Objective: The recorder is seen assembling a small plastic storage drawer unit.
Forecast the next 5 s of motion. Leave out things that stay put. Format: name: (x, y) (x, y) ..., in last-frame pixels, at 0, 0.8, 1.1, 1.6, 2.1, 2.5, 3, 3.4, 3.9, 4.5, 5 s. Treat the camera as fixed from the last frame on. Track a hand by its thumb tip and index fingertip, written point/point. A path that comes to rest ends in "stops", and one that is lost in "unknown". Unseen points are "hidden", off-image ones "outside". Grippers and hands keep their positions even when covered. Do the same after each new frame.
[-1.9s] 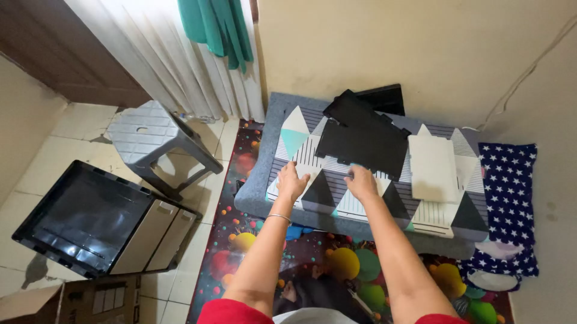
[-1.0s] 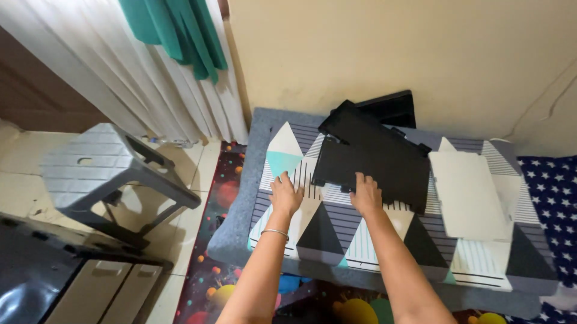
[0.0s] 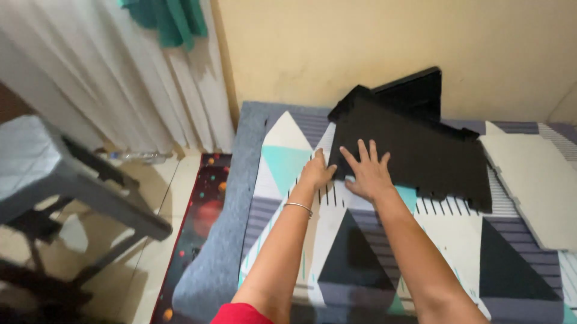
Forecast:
black plastic side panel with tabs: (410, 162) (386, 159) (377, 164) (384, 166) (330, 171) (293, 180) (182, 142) (47, 153) outside outside outside
black plastic side panel with raised rim: (401, 121) (401, 121) (399, 111) (411, 100) (359, 101) (352, 134) (318, 159) (318, 159) (318, 159) hidden hidden
left hand: (335, 169)/(317, 149) (332, 147)/(315, 145) (321, 150)/(307, 140) (327, 149)/(314, 142) (261, 136)/(259, 147) (197, 144)/(197, 153) (55, 165)/(41, 174) (17, 195)/(19, 190) outside outside outside
right hand: (346, 183)/(342, 147) (367, 132)/(376, 114) (382, 129)/(389, 121) (403, 119)/(401, 113) (352, 122)/(351, 114) (300, 129)/(310, 131) (202, 106)/(203, 102) (74, 104)/(79, 101) outside outside outside

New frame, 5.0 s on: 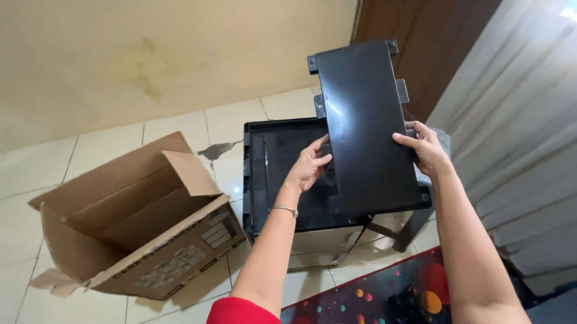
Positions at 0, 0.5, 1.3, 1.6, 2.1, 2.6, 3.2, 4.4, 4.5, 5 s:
black plastic side panel with tabs: (367, 131) (321, 128) (278, 138) (265, 133) (261, 137) (253, 133) (246, 138) stops
left hand: (332, 155)/(334, 134) (286, 154)/(282, 142) (251, 186)/(247, 153) (241, 182)/(233, 151) (243, 179)/(235, 155) (237, 198)/(233, 186) (247, 212)/(238, 195) (253, 214)/(243, 193) stops
right hand: (395, 135)/(397, 126) (343, 116)/(341, 114) (301, 120)/(303, 121) (290, 107)/(291, 109) (270, 98)/(273, 99) (251, 107)/(257, 96) (240, 116)/(250, 105) (251, 117)/(256, 107) stops

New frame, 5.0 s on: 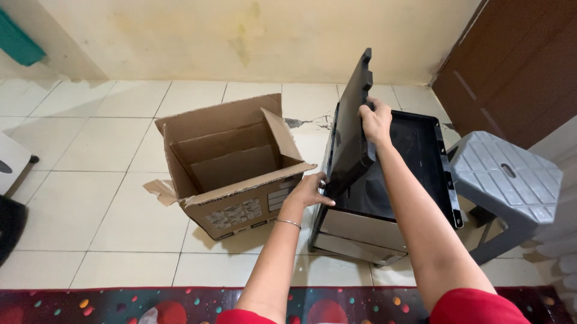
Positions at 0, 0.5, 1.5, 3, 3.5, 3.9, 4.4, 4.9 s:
black plastic side panel with tabs: (349, 131) (353, 133) (342, 130) (342, 131) (342, 122) (344, 122) (334, 119) (338, 121)
left hand: (332, 206)/(326, 182) (331, 206)/(327, 181) (330, 206)/(325, 182) (330, 204)/(321, 168) (354, 156)/(334, 113) (329, 147)/(318, 143) (322, 138)/(337, 147) (324, 140)/(330, 147)
right hand: (362, 108)/(367, 97) (375, 114)/(372, 108) (343, 106)/(352, 95) (338, 106)/(351, 95) (335, 109)/(347, 96) (334, 114)/(356, 90) (334, 126)/(322, 140) (342, 129)/(329, 137)

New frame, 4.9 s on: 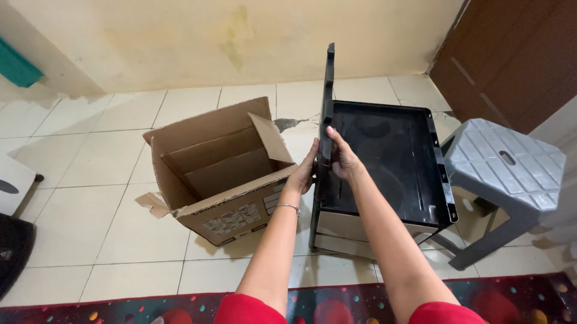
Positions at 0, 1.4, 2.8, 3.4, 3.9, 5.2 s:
black plastic side panel with tabs: (326, 121) (327, 123) (338, 116) (332, 113) (334, 115) (334, 136)
left hand: (312, 141)/(322, 147) (327, 142)/(326, 136) (344, 129)/(333, 105) (337, 124)/(325, 102) (338, 128)/(328, 105) (320, 160)/(327, 159)
right hand: (330, 129)/(319, 138) (321, 98)/(343, 86) (332, 92)/(340, 65) (324, 85)/(331, 62) (313, 78)/(329, 54) (301, 128)/(322, 93)

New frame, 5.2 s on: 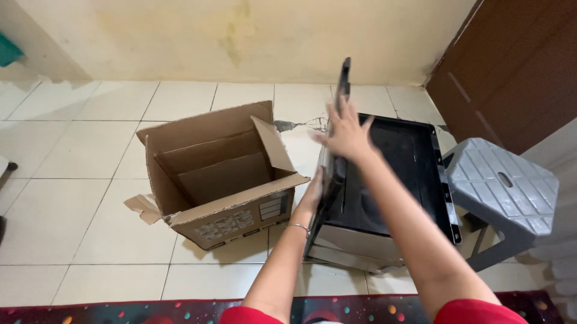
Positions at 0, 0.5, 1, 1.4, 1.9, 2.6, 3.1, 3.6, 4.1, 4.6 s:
black plastic side panel with tabs: (337, 144) (338, 137) (339, 142) (336, 146) (349, 171) (360, 177) (360, 179) (368, 175) (370, 168) (375, 168)
left hand: (321, 166)/(327, 165) (323, 169)/(324, 164) (353, 204)/(324, 166) (331, 228)/(327, 194) (348, 248)/(342, 229) (376, 256)/(354, 195) (377, 265)/(354, 195) (373, 213)/(351, 175) (387, 160)/(350, 162) (405, 154)/(352, 139)
right hand: (308, 135)/(330, 100) (315, 129)/(333, 90) (313, 128)/(329, 95) (324, 159)/(357, 121) (356, 183)/(371, 135) (364, 181)/(398, 136) (362, 182)/(396, 137) (357, 147)/(385, 111) (364, 114)/(382, 96) (340, 79)/(356, 47)

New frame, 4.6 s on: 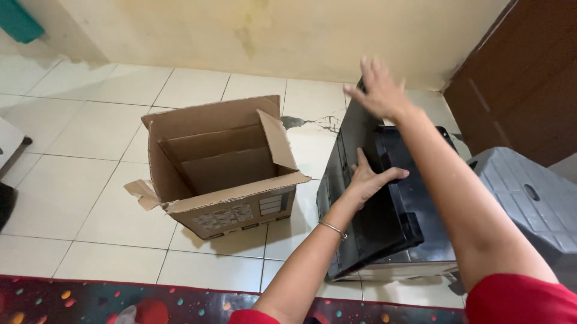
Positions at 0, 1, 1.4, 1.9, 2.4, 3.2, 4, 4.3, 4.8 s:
black plastic side panel with tabs: (374, 184) (359, 185) (349, 182) (338, 161) (325, 129) stops
black and beige plastic drawer unit: (406, 209) (406, 209) (406, 209) (387, 212) (361, 192) (363, 192) stops
left hand: (406, 174)/(353, 151) (390, 173)/(345, 152) (356, 179)/(332, 166) (340, 247)/(325, 184) (315, 195)/(302, 172) (317, 192)/(295, 191) (344, 228)/(352, 198) (352, 235)/(352, 199) (351, 245)/(370, 213)
right hand: (345, 88)/(365, 55) (369, 86)/(380, 61) (357, 139)/(391, 112) (340, 156)/(357, 136) (382, 174)/(411, 154) (416, 222)/(430, 195) (392, 259)/(422, 214) (391, 261)/(420, 214) (407, 259)/(412, 223)

